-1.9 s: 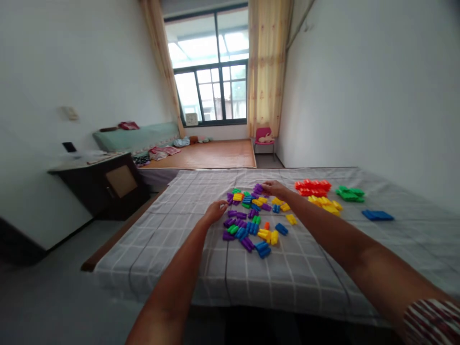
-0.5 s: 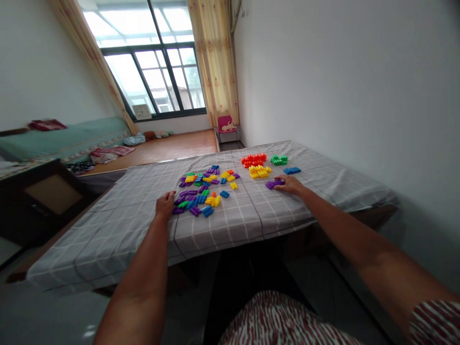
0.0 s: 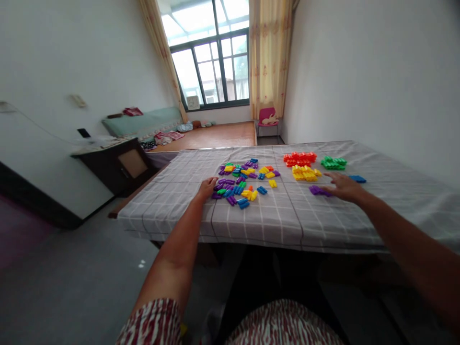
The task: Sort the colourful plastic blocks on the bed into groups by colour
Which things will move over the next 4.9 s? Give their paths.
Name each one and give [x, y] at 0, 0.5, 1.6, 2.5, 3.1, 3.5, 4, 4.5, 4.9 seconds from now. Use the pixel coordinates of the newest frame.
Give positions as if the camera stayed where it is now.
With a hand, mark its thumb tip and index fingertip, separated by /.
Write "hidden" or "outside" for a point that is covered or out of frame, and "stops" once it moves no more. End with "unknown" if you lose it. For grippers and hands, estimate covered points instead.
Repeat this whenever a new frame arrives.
left hand: [216, 179]/[219, 179] [228, 173]/[230, 171] [223, 172]/[222, 170] [258, 156]/[260, 156] [227, 153]/[228, 151] [228, 186]/[227, 184] [240, 185]/[238, 176] [249, 178]/[253, 178] [248, 179]/[248, 177]
right hand: [319, 187]/[319, 177] [265, 183]/[259, 179] [270, 178]/[265, 177] [273, 176]/[273, 168] [274, 179]/[271, 173] [273, 174]/[270, 171] [261, 184]/[257, 184] [267, 180]/[264, 180] [267, 179]/[263, 179]

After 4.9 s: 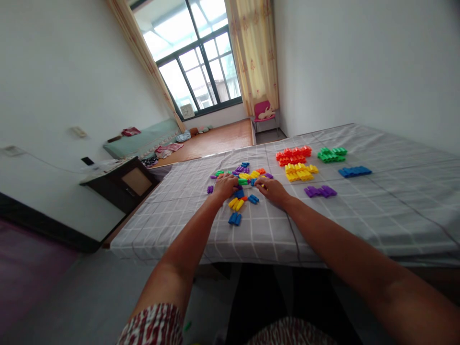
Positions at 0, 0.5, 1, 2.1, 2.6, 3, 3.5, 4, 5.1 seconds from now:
purple plastic block: hidden [254, 183] [251, 186] [325, 185] [330, 180] [330, 186] [325, 183] hidden [303, 179]
left hand: [239, 189]/[238, 186] [254, 179]/[250, 186] [238, 177]/[233, 176] [211, 186]/[208, 184] [213, 187]/[210, 185] [213, 187]/[211, 185] stops
right hand: [258, 186]/[254, 186] [254, 188]/[256, 179] [251, 193]/[249, 183] [330, 195]/[321, 180] [333, 188]/[332, 179] [333, 196]/[326, 181] [325, 192]/[321, 178] [299, 181]/[293, 178] [308, 180]/[307, 174]

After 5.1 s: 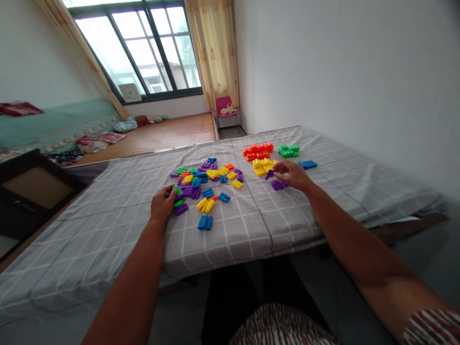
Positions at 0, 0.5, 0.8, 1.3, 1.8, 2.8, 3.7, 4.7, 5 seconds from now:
purple plastic block: [271, 174] [285, 179] [285, 178] [284, 181] [286, 180] [284, 185] [284, 185] hidden hidden
purple plastic block: hidden hidden hidden hidden hidden hidden [187, 198] [295, 178] [296, 181]
left hand: [178, 190]/[176, 186] [177, 190]/[175, 186] [176, 189]/[172, 185] [175, 190]/[174, 189] [175, 190]/[174, 189] [194, 195]/[192, 188] [166, 190]/[175, 191] stops
right hand: [275, 174]/[274, 169] [280, 184]/[276, 179] [280, 186]/[274, 178] [279, 189]/[273, 179] [290, 186]/[282, 175] [291, 169]/[286, 164] [187, 202]/[184, 200] [296, 177]/[292, 174] [299, 176]/[294, 172]

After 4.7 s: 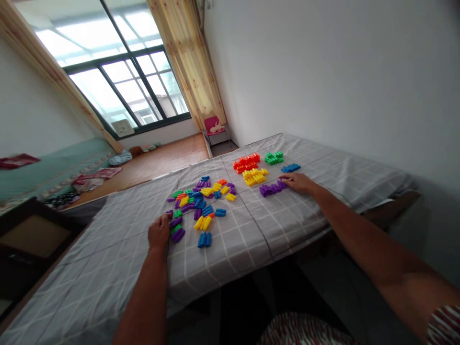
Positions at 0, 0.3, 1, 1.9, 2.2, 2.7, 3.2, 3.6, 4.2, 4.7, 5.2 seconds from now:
purple plastic block: [203, 184] [203, 184] [203, 184] [200, 188] [198, 179] [282, 168] [281, 185] stops
purple plastic block: hidden hidden hidden hidden hidden hidden hidden hidden hidden [181, 206] [200, 196]
left hand: [166, 216]/[171, 216] [167, 217]/[174, 217] [165, 213]/[169, 208] [166, 213]/[171, 209] [165, 213]/[170, 209] [165, 213]/[168, 209] [165, 213]/[168, 210] [166, 214]/[170, 210] [168, 213]/[172, 209] [179, 209]/[180, 205] [167, 211]/[172, 208]
right hand: [283, 181]/[280, 180] [286, 180]/[281, 177] [218, 201]/[213, 199] [202, 190]/[198, 188] [197, 185]/[194, 179] [279, 175]/[276, 169] [285, 187]/[277, 177] [233, 191]/[228, 189] [193, 201]/[191, 201] [187, 209]/[183, 205] [208, 200]/[200, 200]

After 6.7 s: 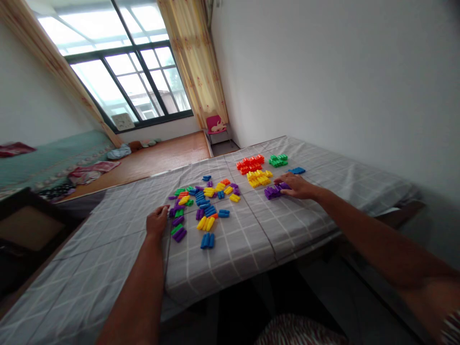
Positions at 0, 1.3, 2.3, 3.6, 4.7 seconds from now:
purple plastic block: [282, 186] [277, 193] hidden hidden hidden
purple plastic block: hidden [184, 201] [265, 173] [281, 189] [281, 189]
right hand: [281, 192]/[273, 184] [184, 204]/[185, 203] [259, 174]/[261, 172] [282, 181]/[286, 183] [197, 209]/[193, 207]

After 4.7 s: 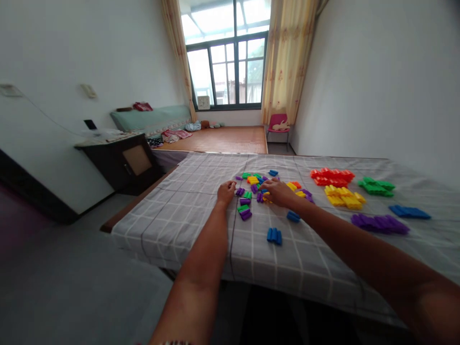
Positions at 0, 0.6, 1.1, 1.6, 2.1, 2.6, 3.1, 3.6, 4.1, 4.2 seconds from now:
purple plastic block: [245, 201] [245, 201] [267, 207] [279, 213] [378, 199] [381, 212] [378, 216] stops
right hand: [265, 195]/[260, 192] [258, 195]/[249, 194] [268, 212]/[270, 203] [283, 219]/[270, 215] [372, 205]/[361, 192] [373, 220]/[364, 205] [285, 206]/[280, 195] [273, 192]/[270, 194] [268, 178]/[265, 176] [269, 176]/[269, 174]

